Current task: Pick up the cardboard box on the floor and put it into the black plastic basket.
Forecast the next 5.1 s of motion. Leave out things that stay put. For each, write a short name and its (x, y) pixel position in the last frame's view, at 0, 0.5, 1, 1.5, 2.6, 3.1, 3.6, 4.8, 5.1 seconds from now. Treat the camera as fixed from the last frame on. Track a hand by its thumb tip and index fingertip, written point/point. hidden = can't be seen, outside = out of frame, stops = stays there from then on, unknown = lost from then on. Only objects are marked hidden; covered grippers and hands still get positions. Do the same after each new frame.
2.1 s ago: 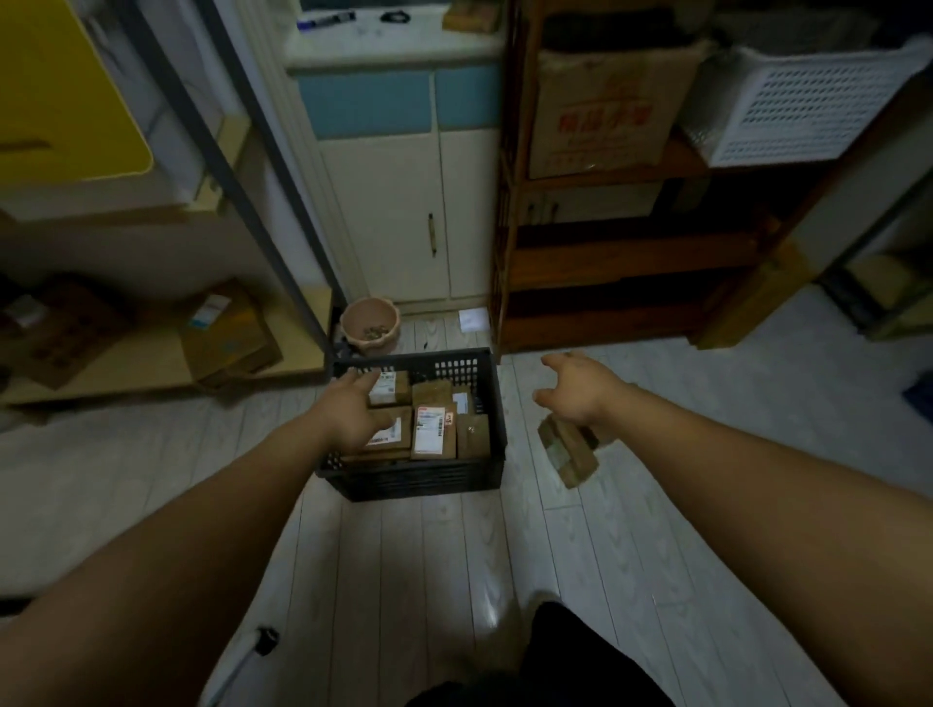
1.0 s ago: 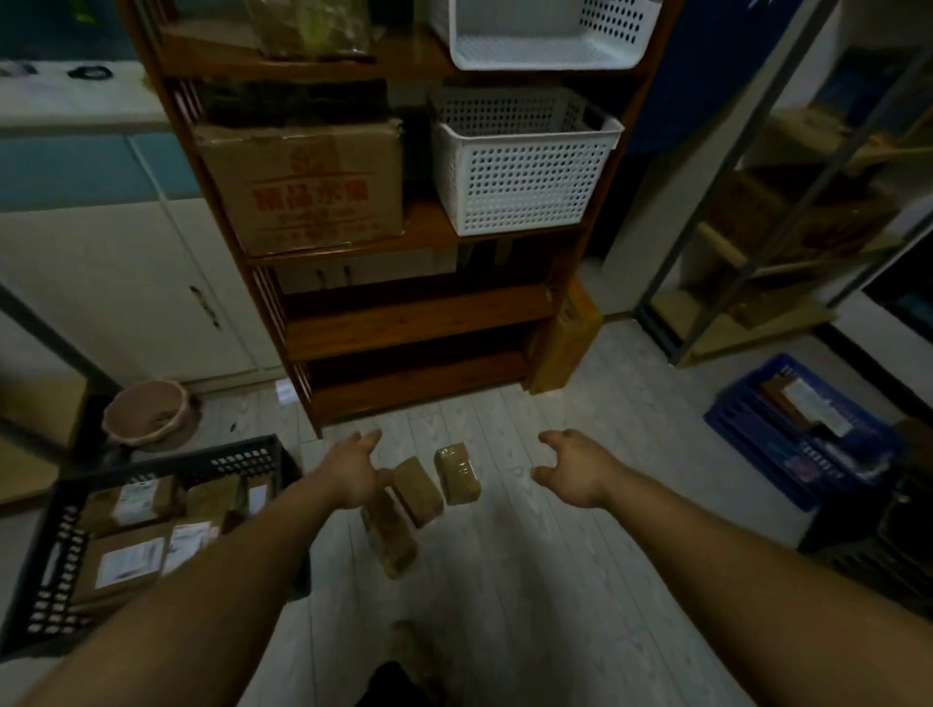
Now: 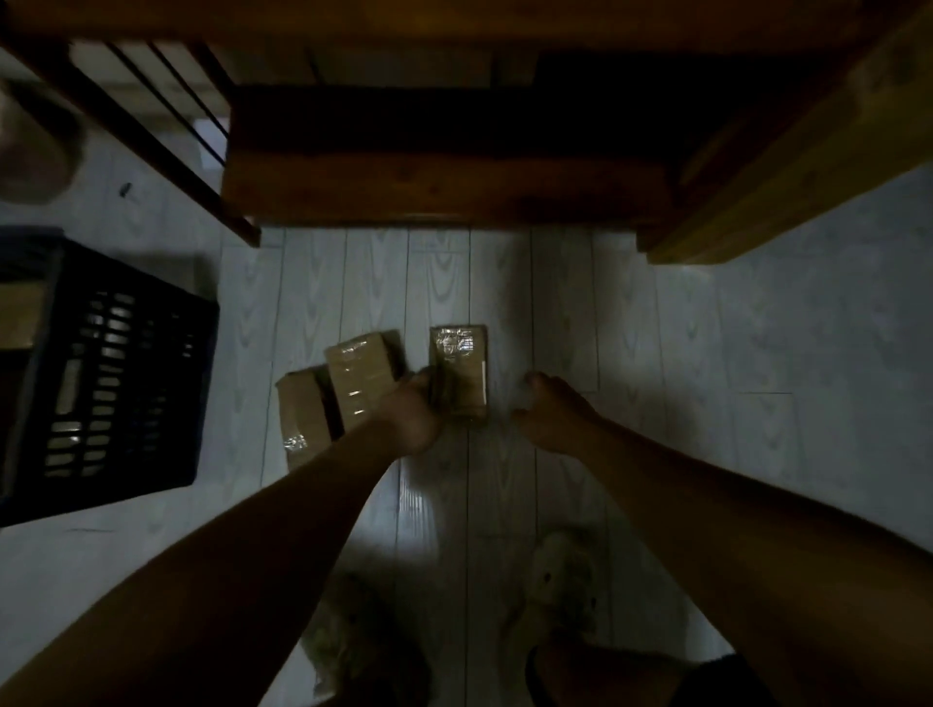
small cardboard box wrapped in shiny tape: (459, 370) (460, 373) (448, 327) hidden hidden hidden hidden (17, 314) (34, 317)
left hand: (446, 410)/(434, 372) (455, 372)/(458, 369) (429, 353)/(415, 307) unknown
right hand: (507, 414)/(523, 373) (471, 370)/(473, 358) (482, 316)/(475, 289) unknown

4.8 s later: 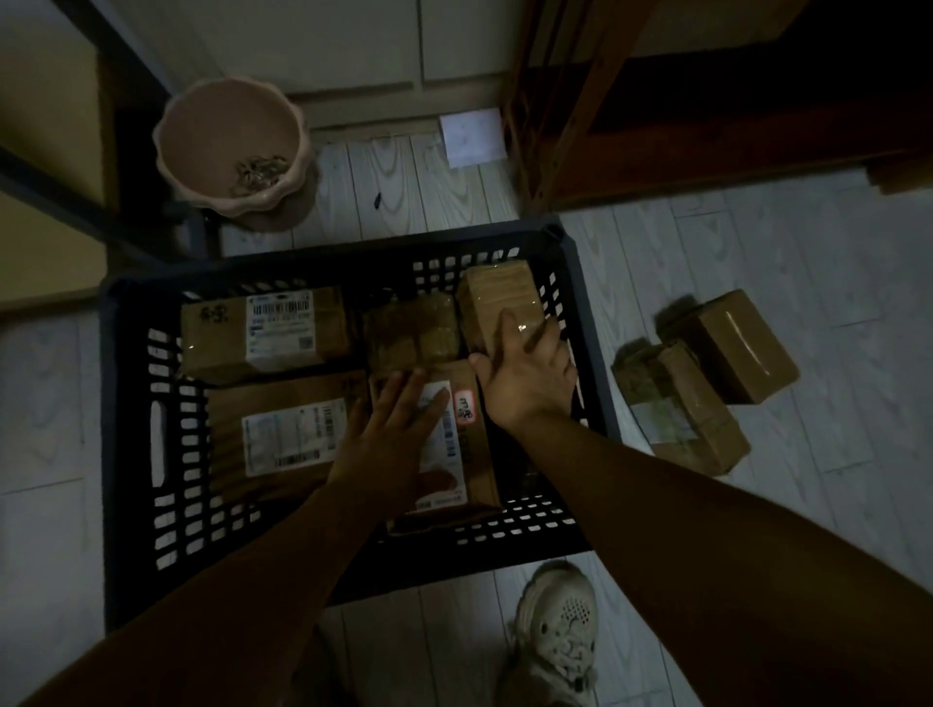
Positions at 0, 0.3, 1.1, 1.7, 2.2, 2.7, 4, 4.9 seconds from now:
left hand: (455, 474)/(441, 384) (446, 484)/(431, 392) (439, 482)/(424, 391) (452, 482)/(434, 394) (449, 481)/(434, 393) (447, 480)/(433, 383) (445, 454)/(435, 372) (415, 468)/(401, 367)
right hand: (475, 350)/(509, 307) (474, 368)/(490, 319) (471, 378)/(500, 313) (488, 379)/(510, 317) (476, 376)/(503, 312) (505, 351)/(519, 298) (473, 382)/(487, 339) (519, 398)/(525, 343)

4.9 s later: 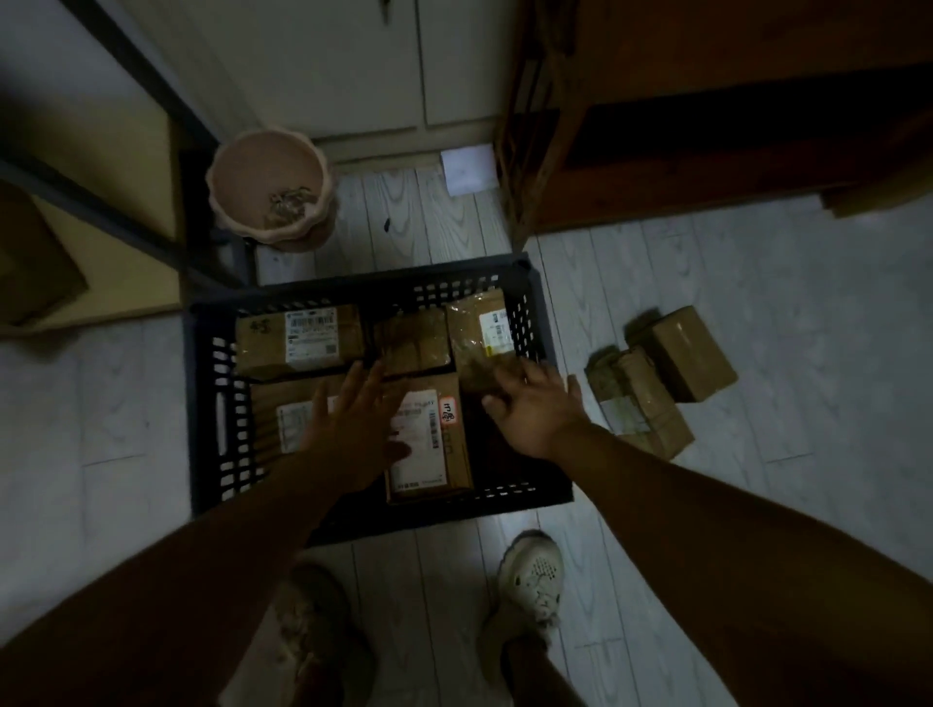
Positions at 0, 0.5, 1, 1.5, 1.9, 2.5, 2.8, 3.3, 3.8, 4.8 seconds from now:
long worn cardboard box with yellowish label: (639, 404) (639, 404) (639, 404) (639, 404) (639, 404) (639, 404) (639, 404) (639, 404) (664, 405) hidden
left hand: (411, 442)/(402, 370) outside/(55, 628) unknown
right hand: (485, 393)/(494, 353) (718, 700)/(690, 435) unknown

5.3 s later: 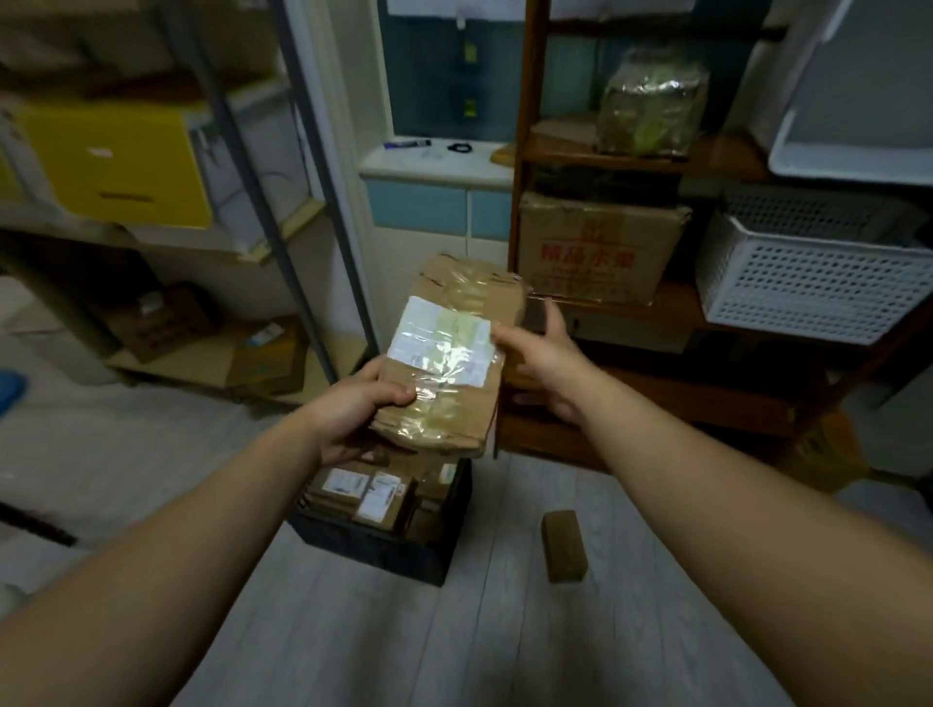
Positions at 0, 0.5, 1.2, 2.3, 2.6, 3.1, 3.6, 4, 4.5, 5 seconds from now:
long worn cardboard box with yellowish label: (448, 354) (323, 313) (311, 354) (342, 470) (343, 464) (350, 472) stops
left hand: (416, 399)/(423, 363) (235, 329)/(244, 316) (265, 327)/(259, 307) (322, 466)/(318, 438) (327, 467)/(317, 433) (335, 470)/(334, 452) (325, 466)/(329, 443) (283, 429)/(286, 406) (270, 394)/(288, 367) (404, 420)/(416, 378)
right hand: (484, 324)/(538, 299) (358, 310)/(392, 319) (320, 350)/(353, 339) (332, 472)/(374, 455) (336, 467)/(374, 450) (347, 474)/(371, 457) (339, 471)/(354, 460) (331, 427)/(347, 426) (358, 407)/(397, 397) (512, 486)/(562, 468)

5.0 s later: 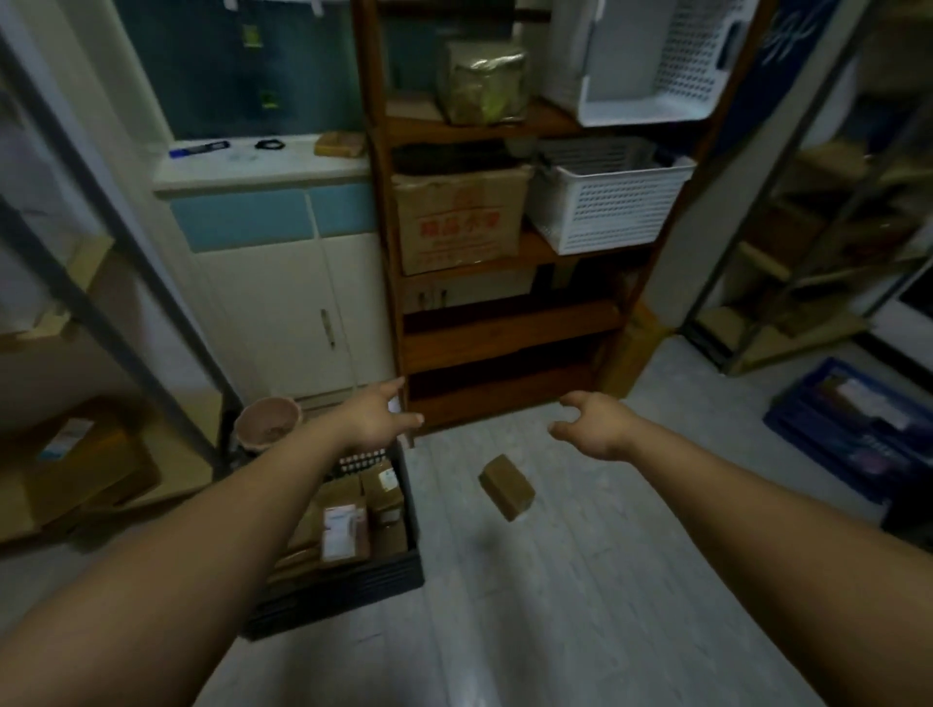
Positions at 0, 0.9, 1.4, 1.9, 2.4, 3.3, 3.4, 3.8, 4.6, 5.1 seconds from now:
brown cardboard box with handwriting and white label: (507, 487) (507, 487) (507, 487) (506, 482) (501, 416) (489, 337) (462, 336) (345, 354) (319, 336) (300, 394)
left hand: (424, 412)/(402, 374) (509, 417)/(481, 407) (506, 482)/(481, 480) (506, 489)/(507, 485) (500, 421)/(492, 416) (474, 357)/(462, 350) (449, 362)/(438, 352) (327, 378)/(290, 345) (261, 315)/(271, 323) (267, 402)/(272, 386)
right hand: (544, 421)/(562, 391) (600, 407)/(607, 398) (539, 460)/(542, 452) (520, 490)/(518, 487) (518, 421)/(512, 421) (521, 342)/(521, 302) (492, 343)/(493, 302) (368, 382)/(382, 322) (342, 346)/(345, 315) (311, 408)/(321, 384)

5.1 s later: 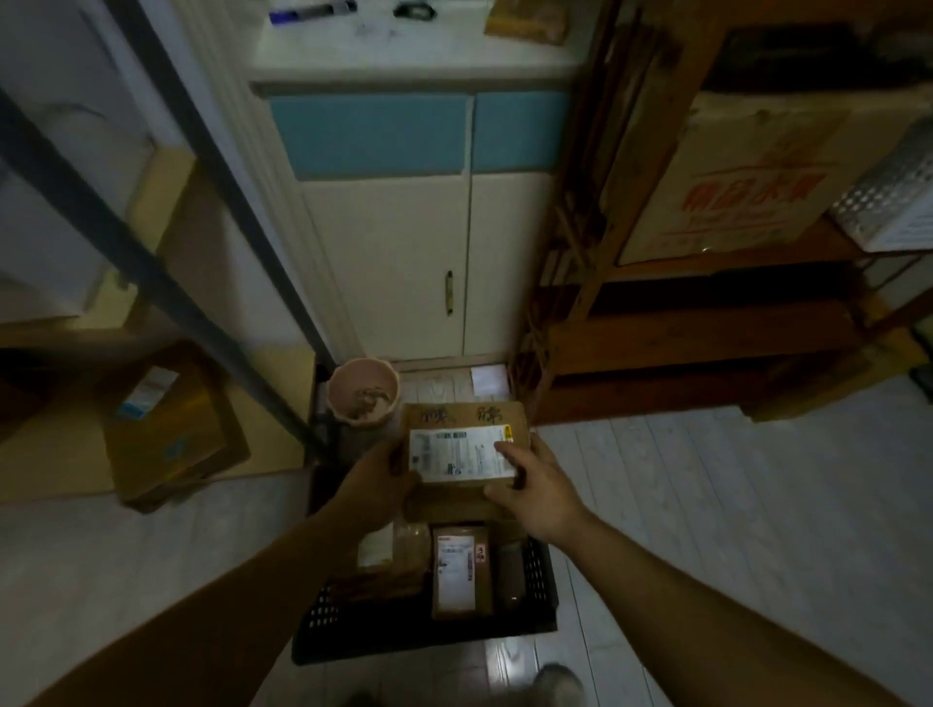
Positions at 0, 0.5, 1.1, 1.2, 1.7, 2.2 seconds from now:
brown cardboard box with handwriting and white label: (465, 459) (466, 487) (466, 480) (465, 482) (457, 492) (457, 492)
left hand: (421, 472)/(427, 445) (445, 498)/(448, 488) (438, 504)/(432, 482) (437, 509)/(430, 484) (432, 514)/(427, 490) (429, 520)/(420, 496)
right hand: (486, 491)/(494, 440) (479, 503)/(484, 475) (482, 505)/(491, 474) (482, 510)/(489, 478) (474, 515)/(477, 483) (468, 521)/(476, 484)

